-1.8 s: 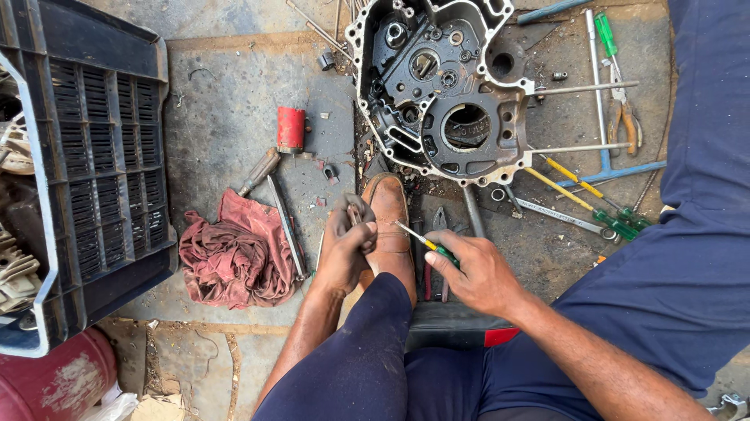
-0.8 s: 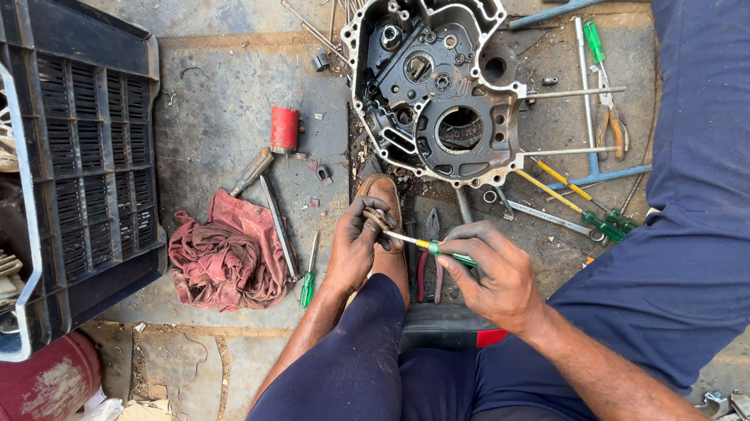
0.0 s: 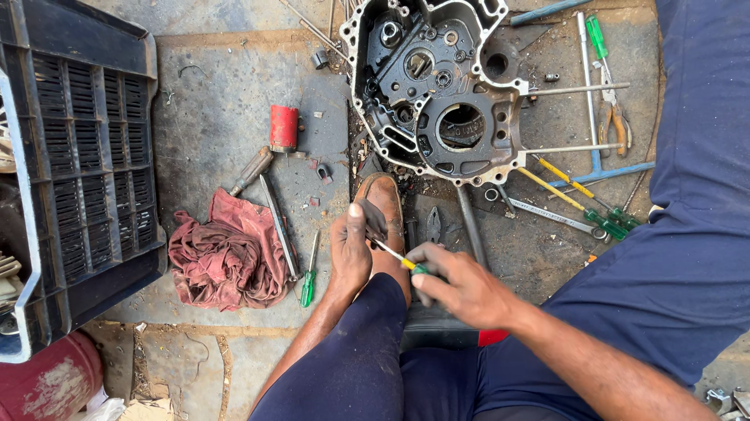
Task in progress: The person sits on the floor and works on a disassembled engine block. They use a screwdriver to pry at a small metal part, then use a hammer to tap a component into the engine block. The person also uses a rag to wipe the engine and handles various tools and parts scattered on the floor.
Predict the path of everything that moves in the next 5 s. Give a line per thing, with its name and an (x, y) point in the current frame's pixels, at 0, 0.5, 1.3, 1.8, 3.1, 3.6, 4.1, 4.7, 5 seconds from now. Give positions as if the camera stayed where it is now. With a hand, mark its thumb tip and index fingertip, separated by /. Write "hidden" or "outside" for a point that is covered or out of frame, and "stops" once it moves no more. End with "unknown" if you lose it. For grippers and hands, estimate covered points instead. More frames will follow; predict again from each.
small green and yellow screwdriver: (408, 263) (414, 252) (403, 263) (398, 271) (370, 237) (383, 239) (388, 237) (395, 248) (397, 241)
small round metal part: (370, 234) (373, 221) (364, 226) (358, 231) (328, 199) (343, 204) (350, 226) (342, 224) (349, 217)
left hand: (354, 209)/(378, 230) (385, 234)/(380, 215) (375, 226)/(361, 218) (340, 188)/(360, 224) (284, 171)/(317, 189) (320, 179)/(336, 199) (332, 197)/(339, 215) (310, 194)/(333, 217) (326, 207)/(345, 211)
right hand: (416, 274)/(405, 265) (425, 255)/(405, 266) (415, 265)/(398, 275) (410, 267)/(389, 281) (374, 245)/(375, 257) (382, 247)/(383, 242) (392, 249)/(395, 239) (399, 259)/(392, 248) (399, 250)/(390, 238)

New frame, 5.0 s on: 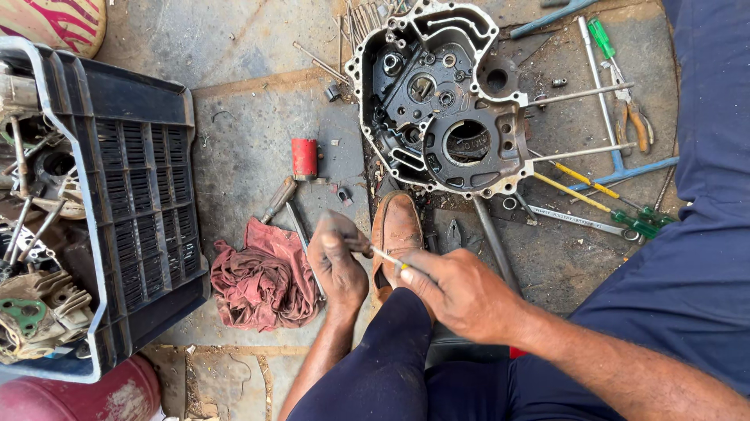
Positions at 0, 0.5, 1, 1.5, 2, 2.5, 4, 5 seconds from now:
small green and yellow screwdriver: (404, 267) (421, 257) (422, 272) (415, 279) (425, 265) (421, 269) (431, 272) (407, 267)
small round metal part: (359, 246) (368, 239) (367, 250) (368, 251) (371, 236) (367, 249) stops
left hand: (335, 239)/(356, 240) (369, 246)/(363, 225) (372, 237)/(367, 234) (374, 237)/(370, 234) (373, 245)/(366, 240) (380, 243)/(362, 239) (383, 257)/(359, 241) (369, 236)/(358, 234)
right hand: (406, 275)/(398, 263) (421, 264)/(424, 269) (424, 276)/(442, 302) (420, 283)/(422, 306) (424, 274)/(434, 272) (421, 274)/(430, 282) (429, 284)/(436, 277) (408, 271)/(401, 266)

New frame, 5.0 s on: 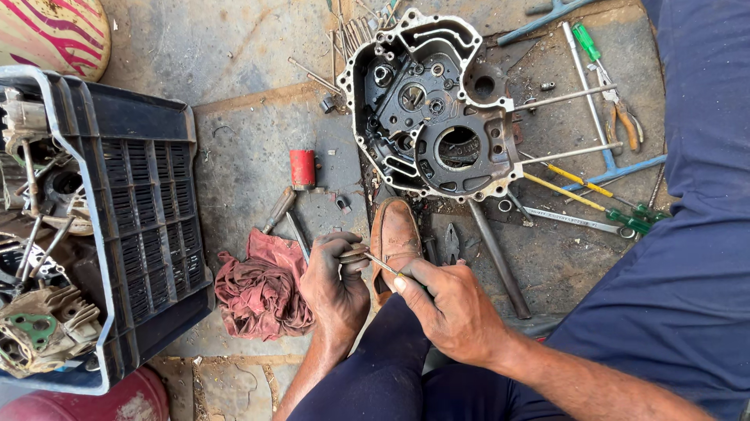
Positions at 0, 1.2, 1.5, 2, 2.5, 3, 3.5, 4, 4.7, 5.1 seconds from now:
small green and yellow screwdriver: (397, 275) (444, 274) (475, 265) (472, 272) (469, 279) stops
small round metal part: (354, 256) (368, 252) (381, 241) (403, 235) (422, 244) (403, 205) (420, 210) hidden hidden (456, 187)
metal-handled hammer: (484, 229) (484, 229) (484, 229) (484, 229) (484, 229) (484, 229) (475, 235) (492, 235) (513, 243) (513, 243)
left hand: (360, 246)/(350, 244) (384, 270)/(374, 238) (399, 251)/(388, 224) (415, 252)/(398, 215) (434, 254)/(415, 223) (408, 210)/(407, 193) (421, 216)/(424, 200) (439, 216)/(431, 206) (454, 202)/(447, 198) (453, 197)/(450, 185)
right hand: (397, 279)/(392, 274) (444, 287)/(451, 275) (483, 275)/(489, 262) (487, 283)/(500, 269) (474, 280)/(496, 262) (479, 252)/(500, 236) (488, 249)/(506, 233) (503, 247)/(525, 233) (480, 227)/(499, 218) (468, 141)/(480, 150)

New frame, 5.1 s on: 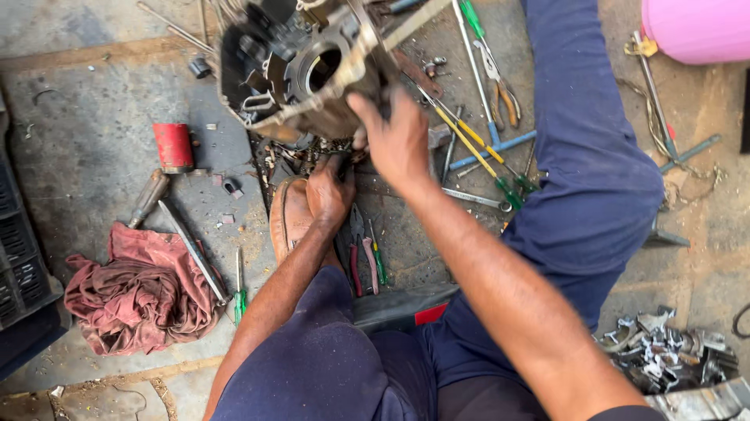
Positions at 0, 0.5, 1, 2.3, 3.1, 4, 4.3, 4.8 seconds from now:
small round metal part: (350, 157) (354, 151) (354, 143) (349, 138) (349, 138) (349, 138) (349, 138) (358, 137)
steel chisel: (192, 250) (192, 250) (192, 250) (192, 250) (162, 239) (137, 249) (133, 217) (261, 191)
left hand: (349, 168)/(345, 156) (347, 165)/(345, 150) (349, 152)/(339, 143) (307, 209)/(304, 198) (186, 257)/(160, 260) (127, 271)/(103, 272) (144, 212)/(123, 215) (268, 200)/(262, 190)
right hand: (355, 105)/(368, 115) (359, 102)/(369, 106) (415, 176)/(423, 176) (417, 187)/(424, 173) (405, 183)/(429, 169) (411, 175)/(432, 161) (386, 160)/(397, 149) (360, 140)/(371, 137)

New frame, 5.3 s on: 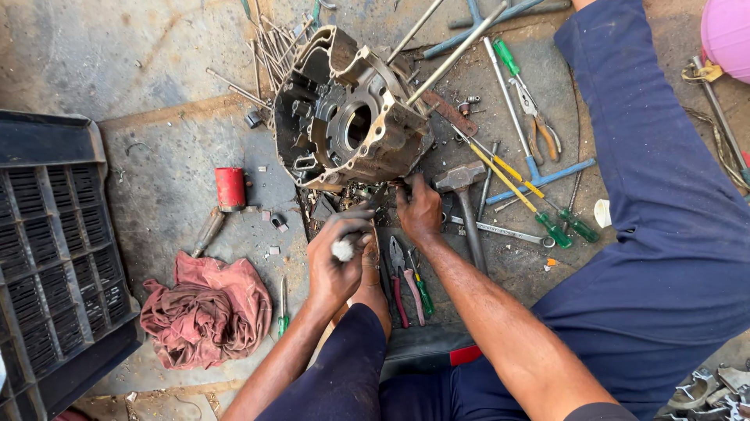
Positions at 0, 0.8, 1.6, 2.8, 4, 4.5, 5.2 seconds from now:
steel chisel: (355, 233) (370, 219) (374, 215) (407, 188) (408, 187) (377, 205) (347, 228)
left hand: (369, 234)/(366, 226) (383, 223)/(375, 215) (382, 222)/(378, 211) (389, 206)/(408, 180) (387, 198)/(404, 177) (378, 206)/(382, 183) (378, 210)/(365, 194)
right hand: (400, 190)/(409, 184) (398, 192)/(408, 186) (398, 193)/(409, 185) (394, 190)/(410, 185) (400, 195)/(409, 185) (457, 214)/(486, 200) (457, 233)/(485, 218)

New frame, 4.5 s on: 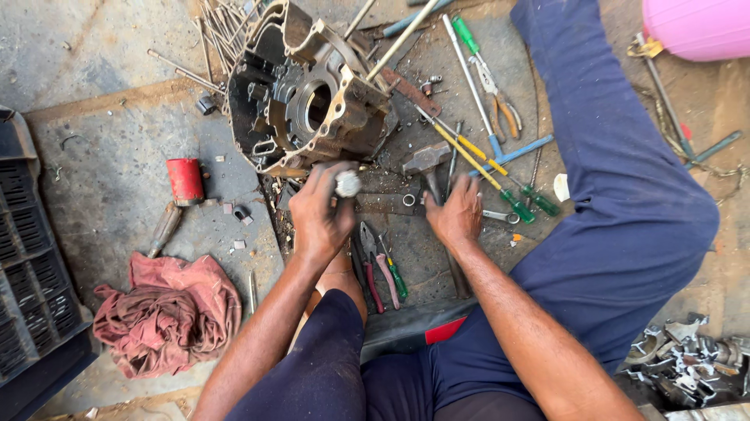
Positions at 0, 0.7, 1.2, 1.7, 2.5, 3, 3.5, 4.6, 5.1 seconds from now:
small round metal part: hidden hidden hidden hidden (324, 190) (330, 183) (359, 184) (371, 157) (370, 144)
steel chisel: (347, 184) (332, 194) (328, 198) (352, 184) (288, 222) (282, 223) (266, 238) (316, 201) (319, 174)
metal-handled hammer: (438, 199) (438, 213) (437, 215) (447, 239) (428, 216) (422, 182) stops
left hand: (348, 188)/(351, 164) (348, 192)/(334, 176) (346, 195)/(335, 182) (351, 198)/(347, 179) (297, 220)/(287, 211) (288, 222)/(281, 215) (269, 241)/(260, 231) (319, 204)/(314, 193) (323, 179)/(315, 168)
right hand: (427, 195)/(454, 179) (428, 215)/(454, 198) (424, 204)/(426, 204) (440, 256)/(455, 211) (415, 212)/(430, 193) (355, 196)/(351, 175) (367, 191)/(365, 175) (364, 163)/(369, 145) (369, 152)/(369, 145)

